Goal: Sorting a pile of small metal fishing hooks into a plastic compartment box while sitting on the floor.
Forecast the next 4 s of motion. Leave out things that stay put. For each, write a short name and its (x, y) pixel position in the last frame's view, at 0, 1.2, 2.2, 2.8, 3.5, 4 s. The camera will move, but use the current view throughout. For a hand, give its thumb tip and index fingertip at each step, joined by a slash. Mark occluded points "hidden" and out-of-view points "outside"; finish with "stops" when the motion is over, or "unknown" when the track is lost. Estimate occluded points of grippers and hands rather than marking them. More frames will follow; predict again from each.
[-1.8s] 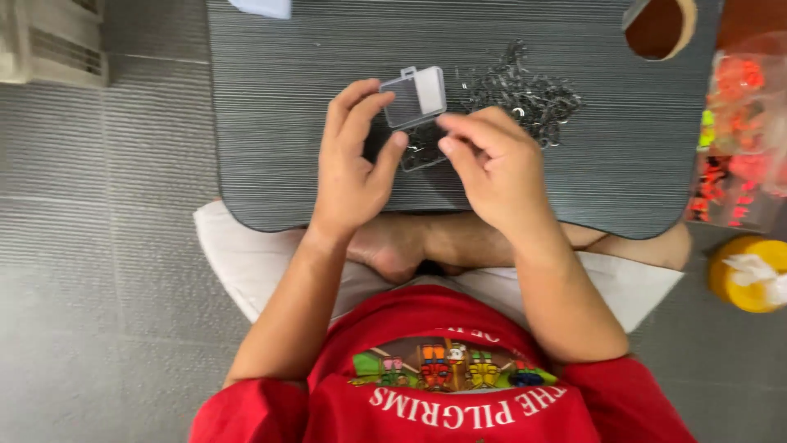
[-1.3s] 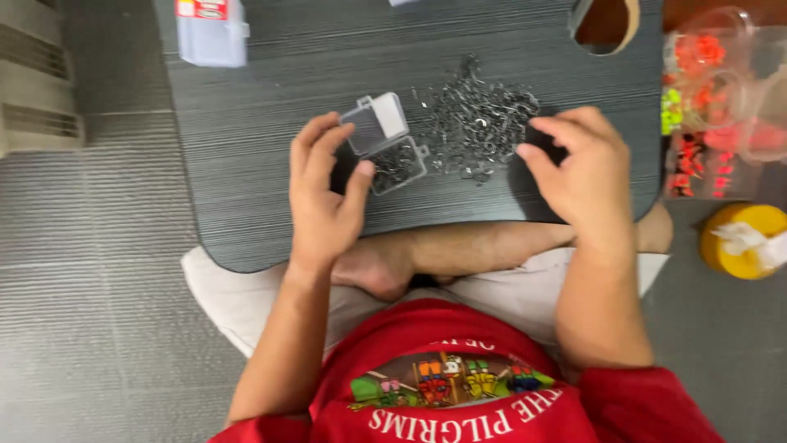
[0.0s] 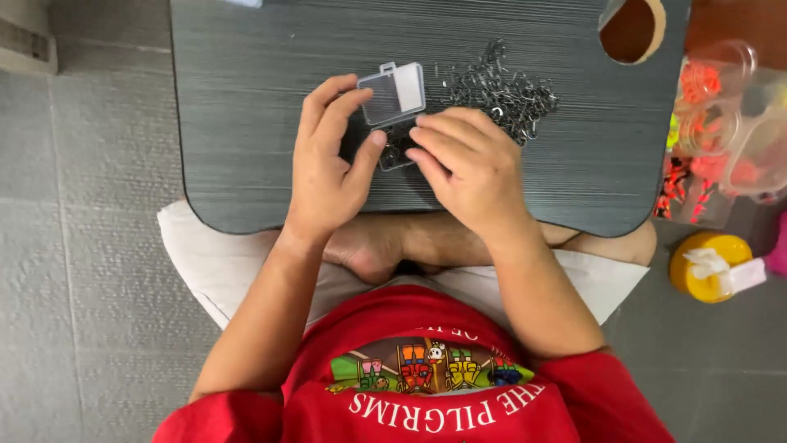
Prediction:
small clear hinged plastic box: (397, 116) (417, 115) stops
small clump of metal fishing hooks: hidden (549, 118) (541, 121) (531, 132) (535, 135) (520, 147)
left hand: (376, 132)/(368, 93) (449, 151)/(452, 126) (532, 107)/(538, 107) (454, 147)/(452, 145) (519, 140)/(527, 146) (516, 139)/(520, 145)
right hand: (409, 142)/(412, 132) (562, 114)/(563, 110) (538, 125)/(546, 115) (540, 136)/(548, 120) (536, 133)/(547, 124) (521, 151)/(524, 145)

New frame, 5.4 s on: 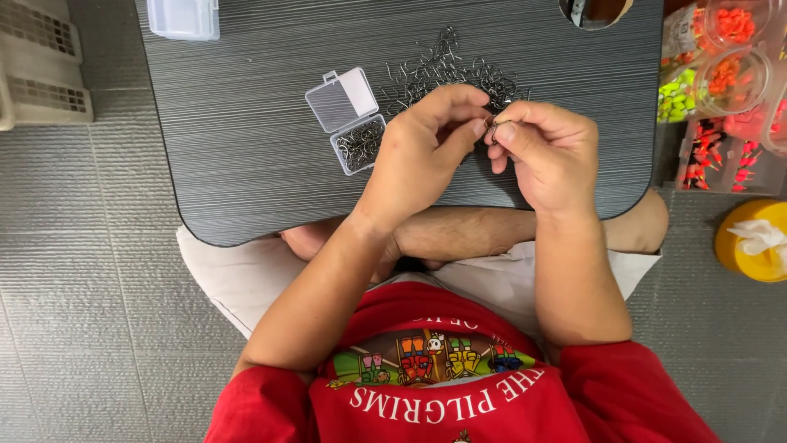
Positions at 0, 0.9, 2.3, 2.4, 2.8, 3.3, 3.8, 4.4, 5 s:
small clump of metal fishing hooks: (491, 126) (494, 145) (463, 140) (452, 152) (468, 135) (449, 140) hidden hidden hidden
left hand: (477, 124)/(487, 101) (482, 141)/(484, 116) (379, 147)/(378, 138) (427, 157)/(427, 140) (362, 144)/(365, 140) (450, 161)/(448, 151) (339, 150)/(338, 153) (453, 138)/(452, 131) (468, 96)/(471, 95)
right hand: (501, 127)/(502, 119) (501, 146)/(504, 147) (470, 140)/(472, 128) (460, 150)/(461, 137) (475, 131)/(475, 120) (455, 140)/(452, 125) (477, 129)/(496, 94) (504, 100)/(502, 100) (514, 101)/(508, 99)

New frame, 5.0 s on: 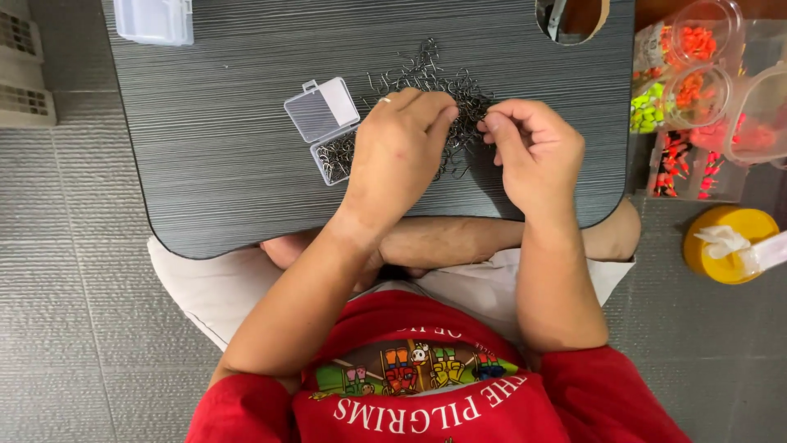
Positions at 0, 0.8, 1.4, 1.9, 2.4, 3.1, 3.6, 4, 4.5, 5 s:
left hand: (449, 108)/(453, 108) (474, 123)/(483, 116) (349, 156)/(350, 145) (284, 114)/(264, 90) (295, 122)/(286, 101) (288, 119)/(281, 103) (287, 117)/(278, 100) (289, 120)/(280, 103) (298, 116)/(284, 95) (296, 119)/(286, 98)
right hand: (494, 113)/(489, 112) (490, 116)/(482, 122) (493, 117)/(483, 121) (336, 166)/(340, 143) (474, 170)/(469, 169) (338, 164)/(340, 156) (497, 146)/(497, 146) (505, 149)/(501, 152) (451, 154)/(447, 160) (504, 115)/(510, 103)

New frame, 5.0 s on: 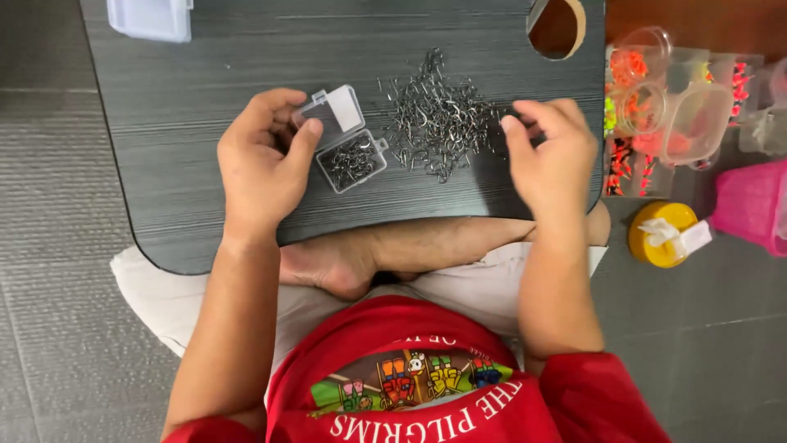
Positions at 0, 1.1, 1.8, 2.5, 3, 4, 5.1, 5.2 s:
metal fishing hook: hidden hidden hidden hidden (496, 92) (508, 123) (408, 135) (382, 143)
right hand: (509, 119)/(516, 107) (460, 154)/(463, 141) (402, 154)/(401, 141) (464, 130)/(457, 142) (505, 89)/(505, 93) (518, 118)/(510, 110) (417, 134)/(409, 135) (391, 141)/(383, 138)

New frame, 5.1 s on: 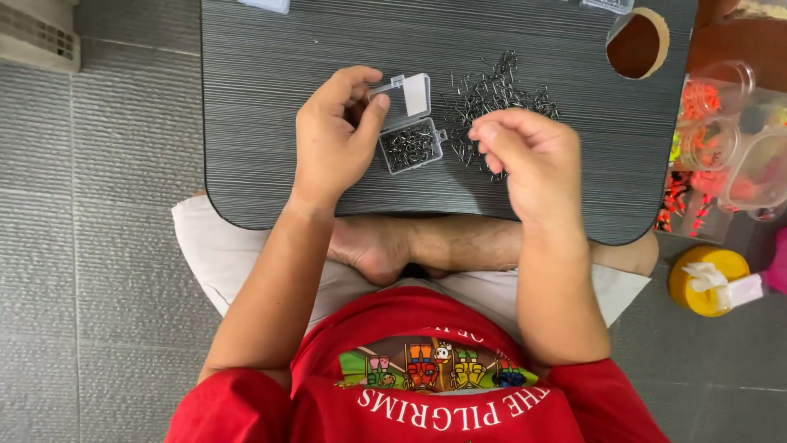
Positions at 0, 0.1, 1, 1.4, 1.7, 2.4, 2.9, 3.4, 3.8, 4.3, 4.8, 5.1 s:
metal fishing hook: (472, 127) (446, 131) hidden hidden hidden hidden hidden hidden hidden hidden hidden hidden
metal fishing hook: hidden hidden (553, 142) (553, 134) (527, 131) hidden hidden hidden hidden hidden hidden hidden
metal fishing hook: hidden hidden hidden hidden hidden hidden (565, 136) (425, 141) hidden hidden hidden hidden
small clump of metal fishing hooks: hidden hidden hidden hidden hidden hidden hidden hidden hidden (563, 145) (466, 147) (447, 147)
left hand: (381, 98)/(379, 79) (380, 99)/(378, 80) (380, 100)/(378, 81) (380, 99)/(378, 80) (380, 103)/(378, 84) (383, 95)/(382, 81) (381, 98)/(380, 82) (384, 99)/(383, 83) (383, 96)/(383, 80) (382, 96)/(381, 83) (454, 160)/(456, 136) (436, 150)/(438, 148)
right hand: (482, 126)/(474, 127) (455, 129)/(448, 126) (558, 144)/(560, 142) (572, 127)/(566, 131) (552, 133)/(548, 134) (555, 145)/(567, 132) (577, 140)/(567, 134) (433, 140)/(428, 142) (552, 149)/(560, 136) (574, 142)/(566, 144) (475, 145)/(473, 146) (458, 142)/(454, 141)

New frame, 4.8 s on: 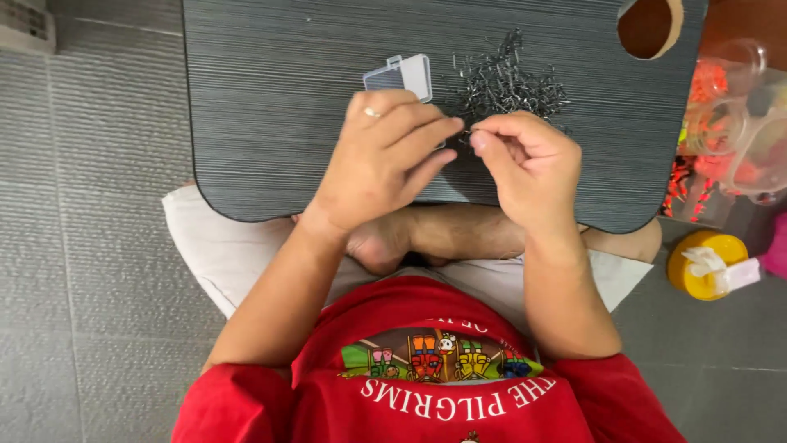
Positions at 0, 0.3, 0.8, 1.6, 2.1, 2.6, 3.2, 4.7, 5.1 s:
small clump of metal fishing hooks: (467, 134) (447, 135) hidden hidden hidden hidden hidden hidden hidden
small clump of metal fishing hooks: hidden hidden hidden (565, 122) (565, 113) (566, 107) (440, 93) hidden hidden
left hand: (455, 149)/(458, 123) (436, 138)/(439, 136) (400, 123)/(407, 119) (372, 85)/(380, 78) (551, 122)/(564, 97) (551, 105)/(555, 105) (433, 99)/(437, 106) (390, 127)/(397, 119) (432, 145)/(439, 139)
right hand: (477, 132)/(475, 133) (459, 129)/(455, 128) (433, 126)/(432, 110) (579, 124)/(574, 125) (572, 113)/(562, 122) (578, 109)/(568, 117) (466, 126)/(467, 120) (555, 113)/(565, 87) (565, 110)/(564, 109)

